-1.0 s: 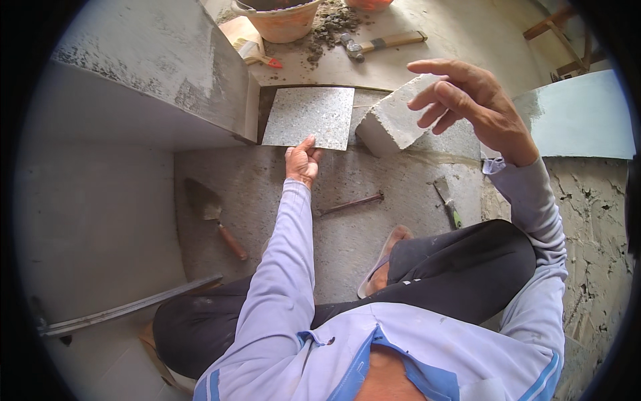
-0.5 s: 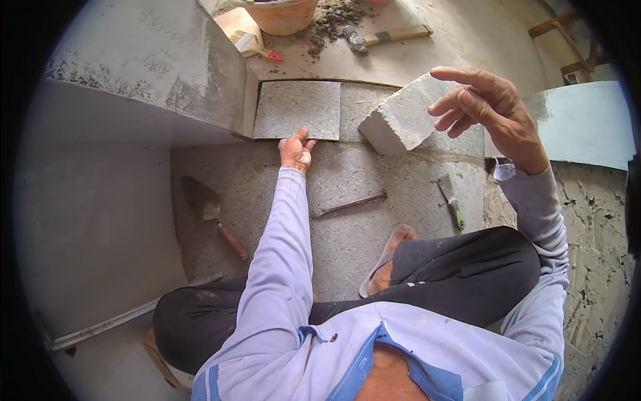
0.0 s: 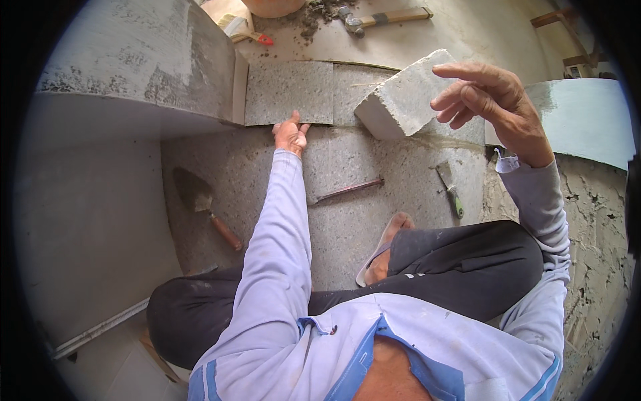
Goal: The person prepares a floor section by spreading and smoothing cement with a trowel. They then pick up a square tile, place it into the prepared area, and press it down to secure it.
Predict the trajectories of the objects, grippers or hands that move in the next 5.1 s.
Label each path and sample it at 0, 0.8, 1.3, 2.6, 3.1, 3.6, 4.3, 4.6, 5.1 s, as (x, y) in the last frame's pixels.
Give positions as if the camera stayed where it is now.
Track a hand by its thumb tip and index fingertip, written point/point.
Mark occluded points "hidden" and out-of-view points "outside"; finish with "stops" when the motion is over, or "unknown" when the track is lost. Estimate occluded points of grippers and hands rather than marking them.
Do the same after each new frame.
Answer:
gray speckled square tile: (289, 93) (291, 93) (290, 94) (289, 97) (289, 85) (319, 124) (295, 110) (293, 99) (285, 95)
left hand: (296, 112)/(288, 117) (292, 112)/(294, 116) (286, 116)/(297, 120) (301, 132)/(269, 128) (299, 117)/(267, 100) (291, 107)/(308, 99) (273, 120)/(287, 124) (276, 118)/(286, 119) (289, 119)/(291, 129)
right hand: (466, 91)/(435, 73) (339, 111)/(339, 111) (329, 111)/(333, 109) (324, 114)/(323, 123) (316, 107)/(314, 105) (322, 55)/(333, 65) (328, 112)/(319, 107) (314, 106)/(314, 103) (309, 91)/(318, 87)

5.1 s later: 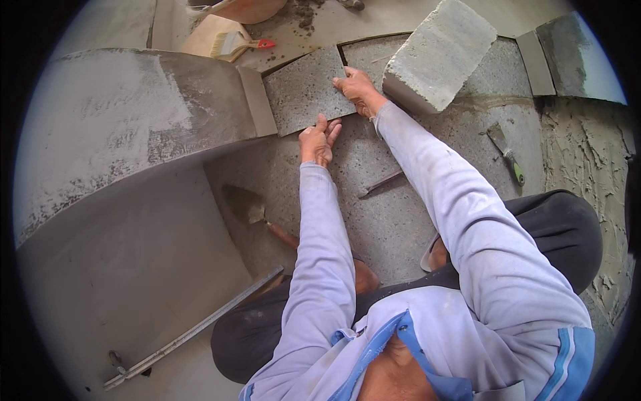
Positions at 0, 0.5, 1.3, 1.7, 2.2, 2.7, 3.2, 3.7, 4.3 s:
left hand: (319, 113)/(326, 121) (322, 111)/(330, 120) (331, 118)/(299, 116) (329, 116)/(290, 120) (316, 118)/(287, 123) (299, 132)/(282, 137) (291, 140)/(279, 144) (297, 137)/(282, 141) (300, 142)/(282, 140)
right hand: (332, 79)/(341, 72) (334, 76)/(341, 70) (333, 84)/(352, 82) (328, 137)/(328, 127) (343, 107)/(340, 103) (337, 122)/(332, 115) (297, 122)/(297, 121) (306, 116)/(291, 117) (350, 187)/(339, 183)

